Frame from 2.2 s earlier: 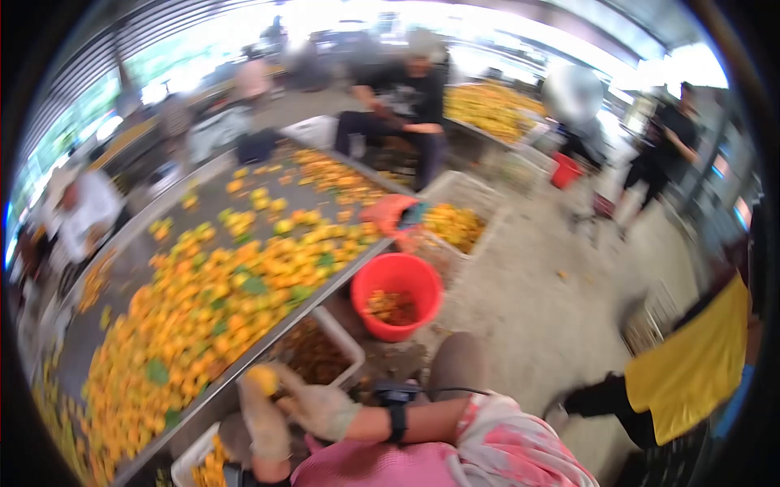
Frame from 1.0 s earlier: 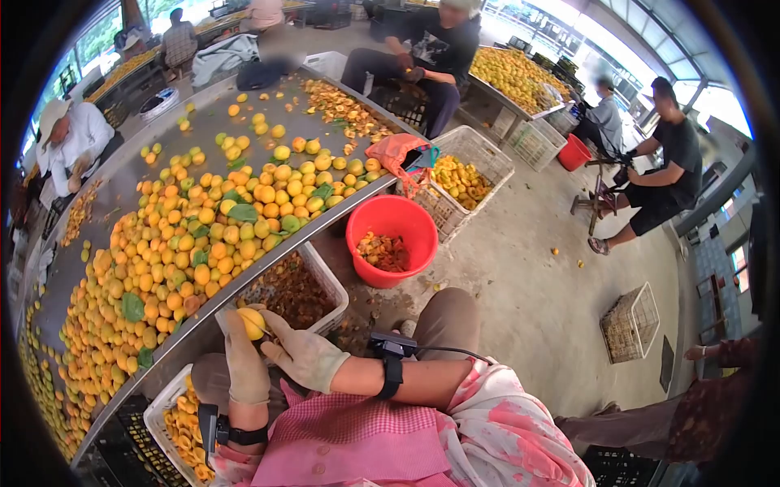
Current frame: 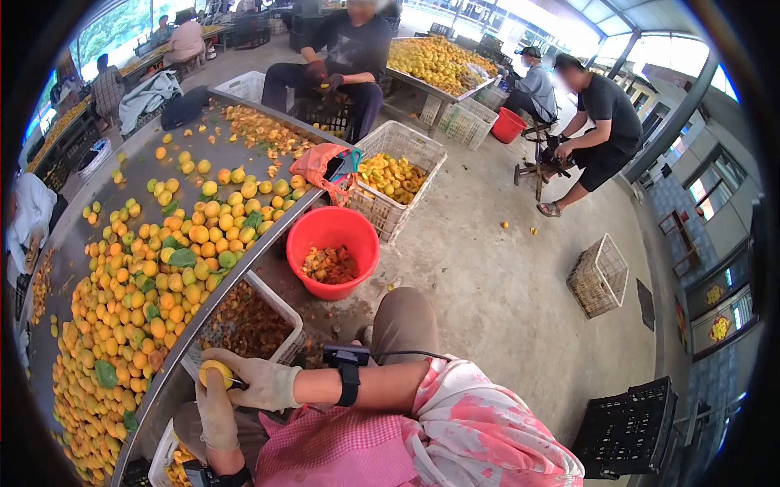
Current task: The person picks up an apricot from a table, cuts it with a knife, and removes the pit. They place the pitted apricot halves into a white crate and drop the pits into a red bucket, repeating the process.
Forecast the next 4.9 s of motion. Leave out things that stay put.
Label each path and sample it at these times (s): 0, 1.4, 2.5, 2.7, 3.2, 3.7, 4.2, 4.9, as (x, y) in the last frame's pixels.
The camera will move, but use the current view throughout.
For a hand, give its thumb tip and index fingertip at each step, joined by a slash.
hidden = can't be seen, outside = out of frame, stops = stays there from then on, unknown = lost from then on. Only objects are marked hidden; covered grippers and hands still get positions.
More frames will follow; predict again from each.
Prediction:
red-handled pitting knife: (239, 384) (244, 386) outside (179, 478) (204, 445) (201, 440) (192, 414) (208, 454)
yellow apricot: (216, 374) (198, 384) outside (166, 486) (174, 457) (160, 425) (173, 420) outside
left hand: (209, 368)/(216, 360) (201, 389)/(199, 369) outside outside/(154, 484) (182, 449)/(161, 447) (157, 431)/(153, 428) (166, 419)/(166, 410) outside
right hand: (226, 394)/(205, 351) (223, 390)/(203, 352) (147, 485)/(149, 479) (149, 481)/(150, 468) (156, 445)/(151, 429) (163, 429)/(151, 413) (159, 392)/(151, 381) (176, 441)/(183, 448)

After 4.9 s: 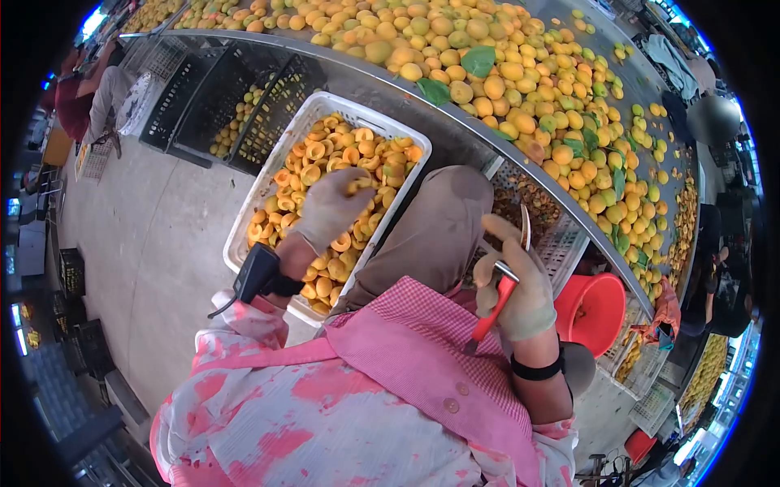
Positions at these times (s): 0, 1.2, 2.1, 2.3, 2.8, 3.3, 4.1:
red-handled pitting knife: (506, 282) (681, 400) (675, 404) (674, 397) (665, 362) (668, 363) (613, 325)
yellow apricot: (361, 185) (595, 324) (578, 347) (570, 345) (575, 352) (593, 338) (596, 302)
left hand: (371, 189)/(361, 173) (603, 327)/(606, 300) (576, 349)/(615, 325) (569, 350)/(597, 335) (576, 356)/(619, 330) (621, 316)/(596, 336) (590, 323)/(611, 292)
right hand: (521, 236)/(487, 223) (686, 367)/(699, 356) (680, 383)/(692, 359) (681, 378)/(692, 356) (680, 348)/(691, 334) (687, 351)/(695, 337) (603, 313)/(605, 300)

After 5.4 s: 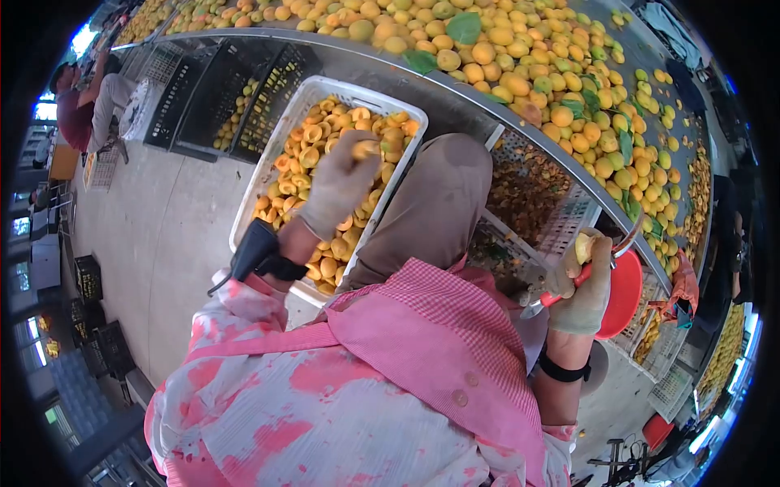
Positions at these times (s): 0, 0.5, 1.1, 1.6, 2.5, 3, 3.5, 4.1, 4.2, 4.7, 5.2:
red-handled pitting knife: (586, 270) (574, 266) (593, 287) (585, 284) (609, 290) (599, 282) (588, 288) (586, 282) (594, 279) (620, 294) (647, 328)
apricot pit with flesh: (585, 247) (565, 236) (592, 258) (588, 270) (596, 267) (591, 260) (581, 264) (582, 251) (580, 239) hidden hidden
left hand: (376, 160)/(373, 143) (332, 147)/(329, 132) (581, 210)/(583, 208) (597, 259)/(587, 266) (585, 259)/(584, 259) (591, 257)/(587, 263) (563, 261)/(560, 258) (562, 183)/(558, 185) (568, 174)/(564, 176) (617, 163)/(619, 146) (649, 179)/(651, 163)
right hand: (610, 236)/(582, 231) (567, 241)/(558, 234) (585, 273)/(582, 256) (581, 275)/(591, 265) (599, 277)/(601, 267) (592, 269)/(591, 252) (588, 271)/(584, 258) (590, 264)/(590, 252) (599, 262)/(598, 252) (636, 278)/(627, 261) (656, 317)/(654, 310)

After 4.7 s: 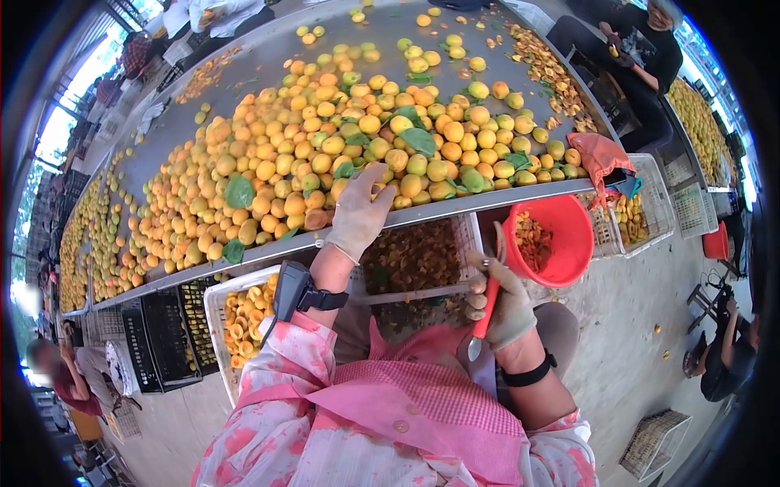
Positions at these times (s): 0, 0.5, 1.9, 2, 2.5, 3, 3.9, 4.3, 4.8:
red-handled pitting knife: (491, 290) (561, 279) (470, 307) (467, 319) (459, 336) (463, 347) (462, 341) (458, 341) (453, 345)
orange-yellow apricot: hidden hidden (442, 274) (436, 282) (430, 301) (436, 320) (441, 322) (437, 316) (433, 325)
left hand: (391, 189)/(384, 170) (444, 152)/(437, 133) (433, 284)/(447, 244) (427, 294)/(440, 256) (431, 325)/(434, 277) (442, 343)/(452, 301) (445, 346)/(446, 296) (439, 344)/(440, 293) (446, 354)/(439, 300)
right hand: (496, 260)/(475, 255) (565, 256)/(553, 255) (470, 310)/(473, 261) (453, 324)/(472, 265) (442, 344)/(473, 285) (442, 355)/(472, 289) (441, 347)/(473, 283) (438, 349)/(469, 284) (432, 356)/(461, 290)

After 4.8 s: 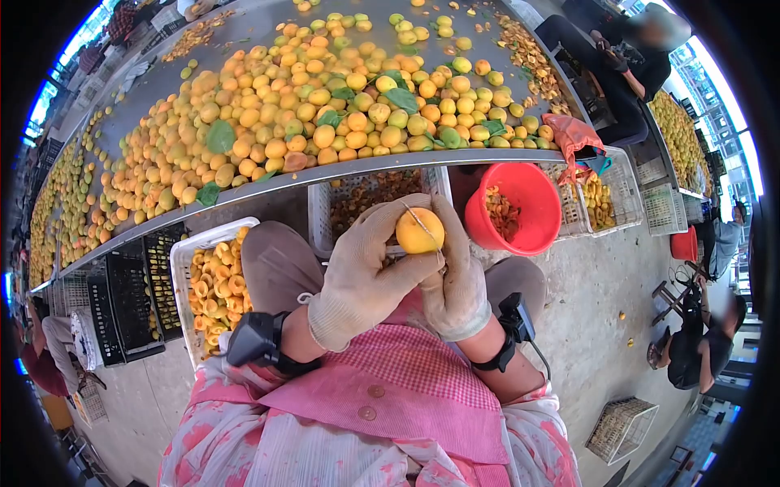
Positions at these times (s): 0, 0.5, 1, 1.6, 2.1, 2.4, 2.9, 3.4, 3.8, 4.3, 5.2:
red-handled pitting knife: (439, 252) (438, 252) (437, 257) (430, 257) (432, 267) (425, 280) (424, 289) (409, 312) (399, 317) (400, 295) (314, 325)
orange-yellow apricot: (419, 231) (419, 230) (413, 226) (403, 222) (408, 232) (387, 242) (398, 263) (390, 290) (383, 294) (349, 279) (307, 266)
left hand: (433, 258)/(425, 209) (431, 254)/(420, 207) (423, 241)/(417, 198) (409, 238)/(406, 197) (421, 263)/(410, 230) (388, 254)/(378, 215) (392, 268)/(401, 236) (398, 307)/(398, 271) (389, 308)/(390, 271) (370, 292)/(374, 265) (220, 335)/(215, 328)
right hand: (418, 263)/(446, 198) (419, 259)/(440, 203) (415, 264)/(445, 202) (413, 267)/(438, 207) (411, 268)/(435, 210) (405, 279)/(419, 211) (402, 301)/(400, 245) (382, 330)/(375, 273) (374, 332)/(366, 272) (378, 310)/(370, 234) (305, 321)/(295, 321)

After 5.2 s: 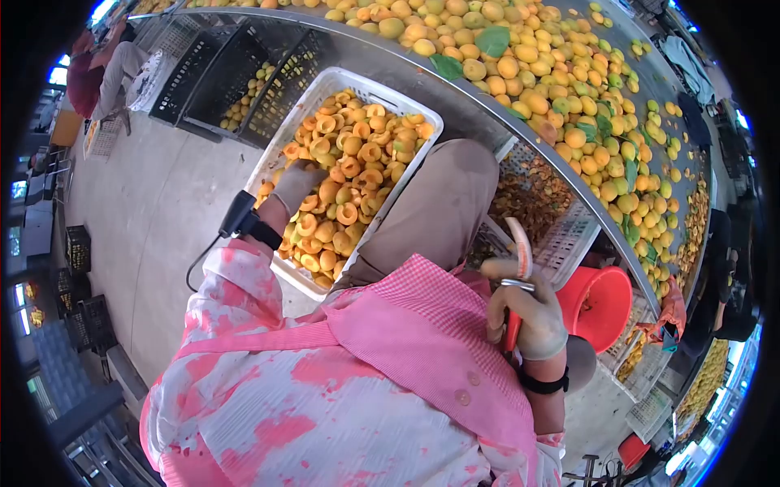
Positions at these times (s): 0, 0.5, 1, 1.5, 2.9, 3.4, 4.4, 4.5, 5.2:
red-handled pitting knife: (518, 292) (656, 325) (657, 370) (637, 361) (661, 330) (660, 317) (608, 286) (602, 283) (588, 282)
orange-yellow apricot: (555, 244) (543, 220) (593, 290) (585, 284) (591, 324) (599, 299) hidden hidden (578, 272)
left hand: (320, 181)/(319, 171) (554, 244)/(562, 215) (599, 318)/(598, 299) (592, 307)/(592, 286) (604, 338)/(602, 315) (594, 299)/(614, 295) (594, 294)/(593, 261) (587, 293)/(594, 262) (584, 280)/(581, 266)
right hand: (516, 283)/(495, 269) (659, 299)/(645, 287) (670, 333)/(671, 318) (644, 314)/(640, 308) (670, 311)/(669, 308) (676, 306)/(678, 297) (584, 288)/(585, 269) (583, 280)/(577, 267) (579, 279)/(573, 269)

